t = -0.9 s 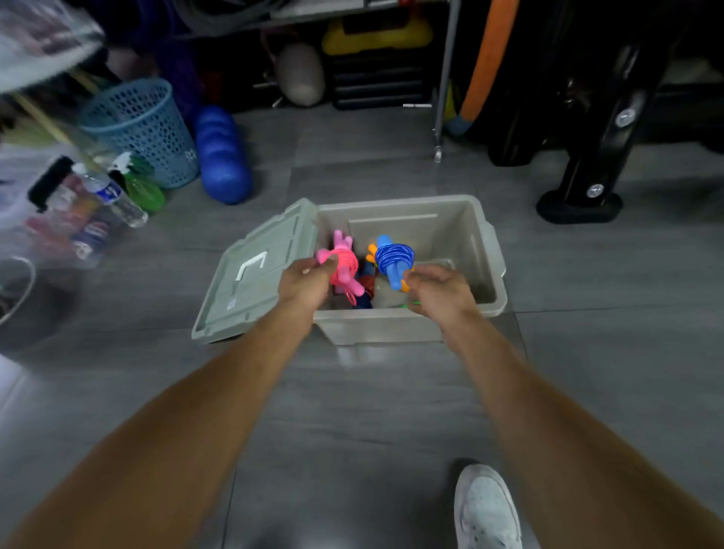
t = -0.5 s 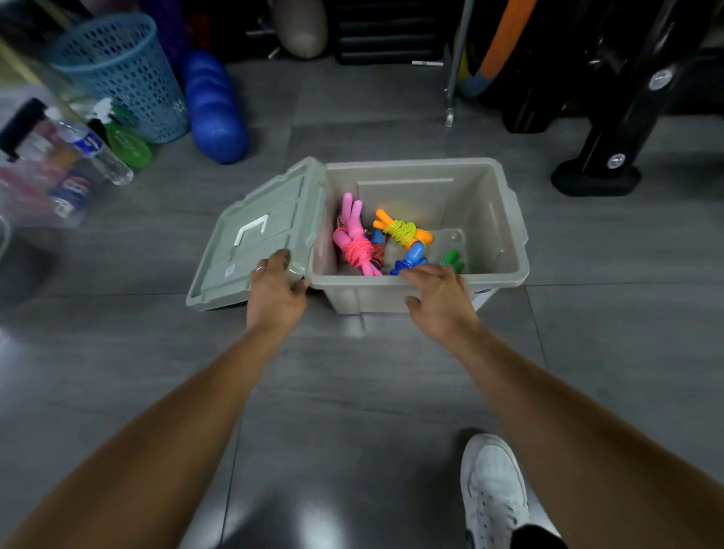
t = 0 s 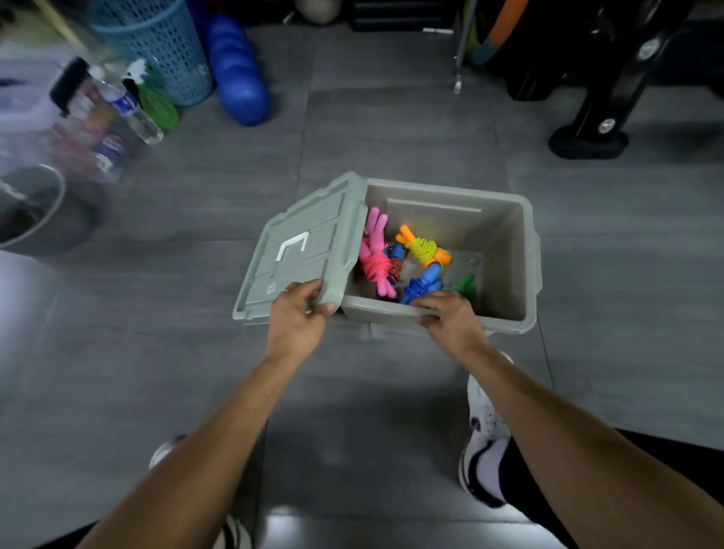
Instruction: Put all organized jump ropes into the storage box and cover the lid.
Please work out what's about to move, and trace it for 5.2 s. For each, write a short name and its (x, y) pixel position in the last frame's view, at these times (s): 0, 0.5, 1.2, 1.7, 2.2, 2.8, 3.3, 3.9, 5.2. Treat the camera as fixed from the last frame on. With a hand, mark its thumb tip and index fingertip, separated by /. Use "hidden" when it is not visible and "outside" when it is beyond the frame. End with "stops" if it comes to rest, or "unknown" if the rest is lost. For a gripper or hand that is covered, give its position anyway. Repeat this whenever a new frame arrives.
grey plastic storage box: (437, 256) (428, 356) (428, 356) (428, 356) (428, 356) (428, 356) (428, 356) (428, 356) (426, 282)
green lid with white handle: (301, 248) (321, 401) (449, 367) (441, 355) (429, 350) (421, 348) (416, 344) (416, 344) (426, 266)
left hand: (332, 310)/(329, 292) (396, 454)/(383, 421) (491, 457)/(505, 437) (500, 421)/(507, 383) (489, 417)/(495, 382) (475, 410)/(490, 386) (292, 380)/(301, 383) (313, 383)/(293, 388) (391, 333)/(393, 307)
right hand: (419, 325)/(412, 309) (442, 399)/(433, 393) (570, 402)/(569, 391) (563, 383)/(564, 373) (574, 386)/(562, 383) (542, 389)/(546, 382) (358, 393)/(357, 348) (339, 409)/(334, 354) (486, 324)/(484, 301)

